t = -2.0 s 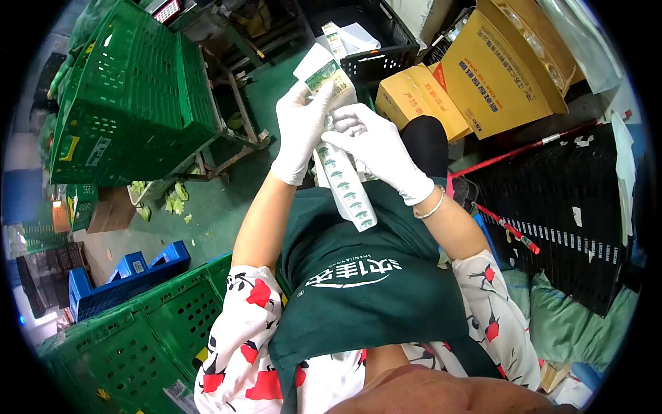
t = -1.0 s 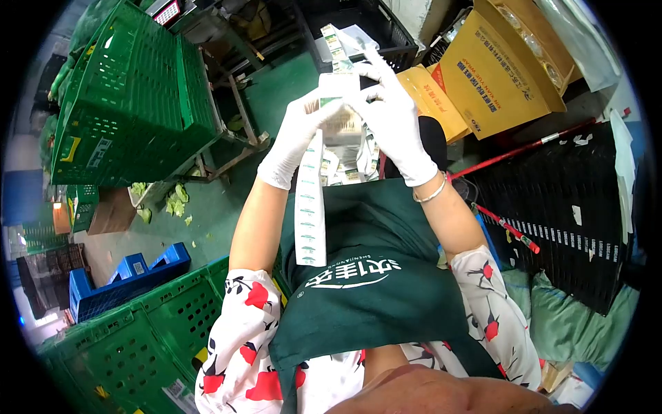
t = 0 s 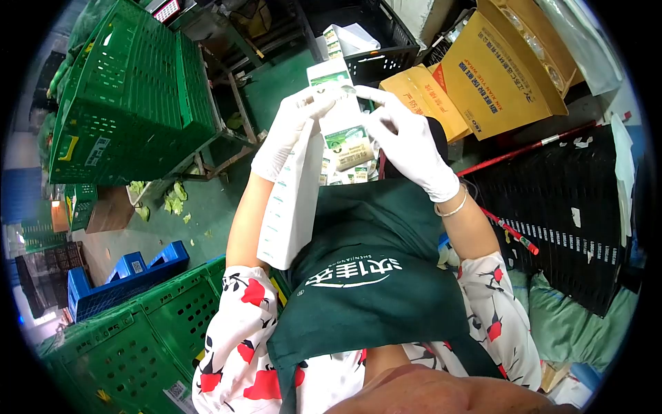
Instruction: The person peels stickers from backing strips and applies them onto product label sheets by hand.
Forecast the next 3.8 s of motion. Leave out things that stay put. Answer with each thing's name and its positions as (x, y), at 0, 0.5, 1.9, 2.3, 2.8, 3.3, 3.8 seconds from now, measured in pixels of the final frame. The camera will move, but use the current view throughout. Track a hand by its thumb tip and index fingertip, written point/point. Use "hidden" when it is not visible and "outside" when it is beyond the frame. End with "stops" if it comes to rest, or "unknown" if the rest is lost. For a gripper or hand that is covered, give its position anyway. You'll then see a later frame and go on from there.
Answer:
white sticker backing sheet: (290, 199) (302, 207) (345, 160) (346, 150) (339, 150) stops
long green-and-white product label strip: (338, 112) (346, 106) (289, 86) (270, 78) (276, 68) (282, 74) (282, 74)
left hand: (330, 97)/(339, 90) (348, 120)/(350, 107) (279, 95)/(277, 84) (252, 87)/(251, 75) (263, 77)/(255, 63) (267, 77)/(267, 66) (267, 75)/(265, 64)
right hand: (367, 116)/(363, 95) (355, 101)/(375, 105) (373, 153)/(371, 145) (389, 132)/(386, 134) (389, 131)/(367, 111) (420, 114)/(412, 87) (393, 120)/(385, 90)

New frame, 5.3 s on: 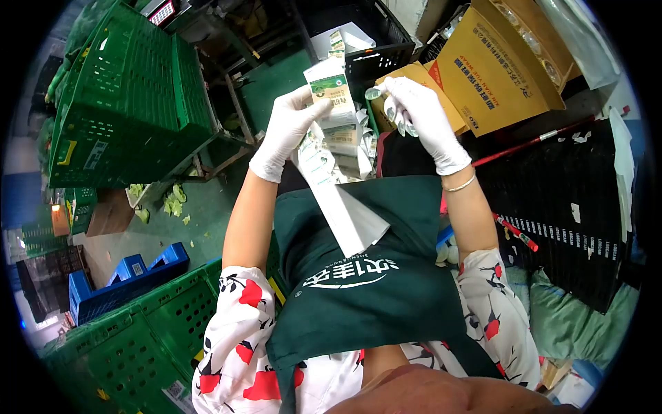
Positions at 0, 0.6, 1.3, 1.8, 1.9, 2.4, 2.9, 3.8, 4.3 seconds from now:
white sticker backing sheet: (339, 202) (327, 207) (330, 205) (338, 210) (332, 211) (339, 202) (330, 213) (311, 167) (307, 164)
long green-and-white product label strip: (333, 99) (327, 117) (331, 114) (341, 108) (337, 108) (335, 106) (332, 109) (288, 76) (290, 80)
left hand: (329, 101)/(332, 90) (320, 99)/(328, 95) (316, 94)/(324, 88) (333, 112)/(338, 98) (331, 112)/(337, 101) (336, 109)/(339, 97) (331, 114)/(336, 101) (285, 78)/(275, 68) (283, 78)/(278, 66)
right hand: (387, 84)/(378, 95) (347, 137)/(353, 138) (345, 129)/(350, 130) (347, 86)/(360, 69) (350, 89)/(360, 77) (354, 87)/(353, 68) (357, 78)/(369, 58) (330, 142)/(332, 112) (335, 148)/(310, 128)

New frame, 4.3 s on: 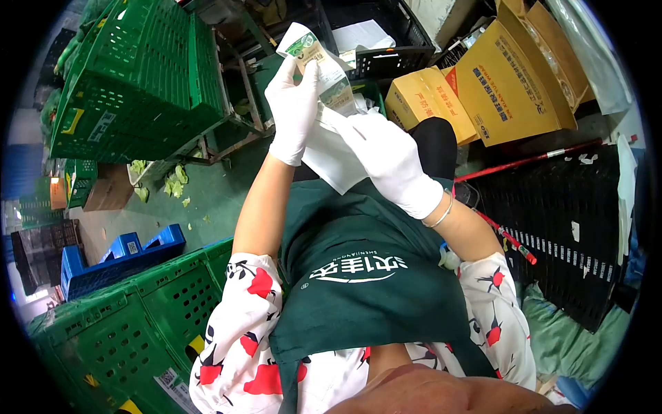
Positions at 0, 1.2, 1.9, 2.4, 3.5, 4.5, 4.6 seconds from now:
white sticker backing sheet: (331, 153) (351, 194) (353, 197) (347, 189) (353, 199) (358, 177) (360, 176)
long green-and-white product label strip: (321, 67) (361, 94) (361, 95) (356, 93) (358, 101) (331, 70) (331, 71)
left hand: (315, 63)/(309, 52) (360, 100)/(364, 89) (368, 109)/(369, 97) (358, 98)/(361, 89) (366, 115)/(367, 105) (337, 74)/(333, 62) (336, 73)/(332, 63)
right hand: (361, 140)/(340, 117) (369, 87)/(381, 87) (371, 85)/(388, 69) (388, 87)/(391, 71) (374, 85)/(389, 66) (352, 123)/(350, 109) (354, 121)/(353, 109)

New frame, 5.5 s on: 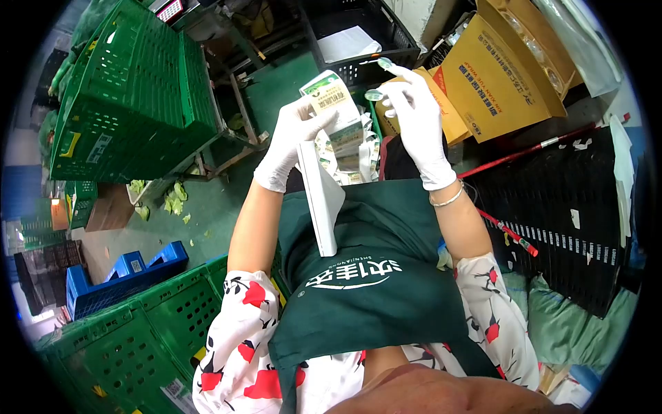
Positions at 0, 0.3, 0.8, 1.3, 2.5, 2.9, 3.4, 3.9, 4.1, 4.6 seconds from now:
white sticker backing sheet: (322, 199) (324, 202) (323, 191) (322, 200) (269, 203) (271, 197) (288, 201) (328, 210) (345, 214) (317, 184)
long green-and-white product label strip: (333, 103) (340, 107) (335, 120) (339, 115) (330, 149) (307, 125) (300, 91) (373, 110) (366, 117) (294, 73)
short piece of product label strip: hidden hidden hidden hidden hidden (394, 116) (340, 171) (419, 53) (410, 44) (524, 29)
left hand: (335, 112)/(335, 101) (348, 124)/(348, 105) (321, 103)/(328, 97) (341, 122)/(343, 108) (328, 140)/(331, 138) (292, 111)/(295, 120) (292, 93)/(298, 93) (364, 150)/(363, 122) (387, 152)/(383, 149) (294, 90)/(293, 99)
right hand: (386, 90)/(389, 71) (356, 85)/(363, 66) (352, 136)/(355, 99) (362, 98)/(357, 100) (351, 144)/(354, 142) (397, 99)/(387, 109) (316, 154)/(321, 130) (406, 67)/(390, 72) (400, 59)/(383, 68) (553, 32)/(561, 40)

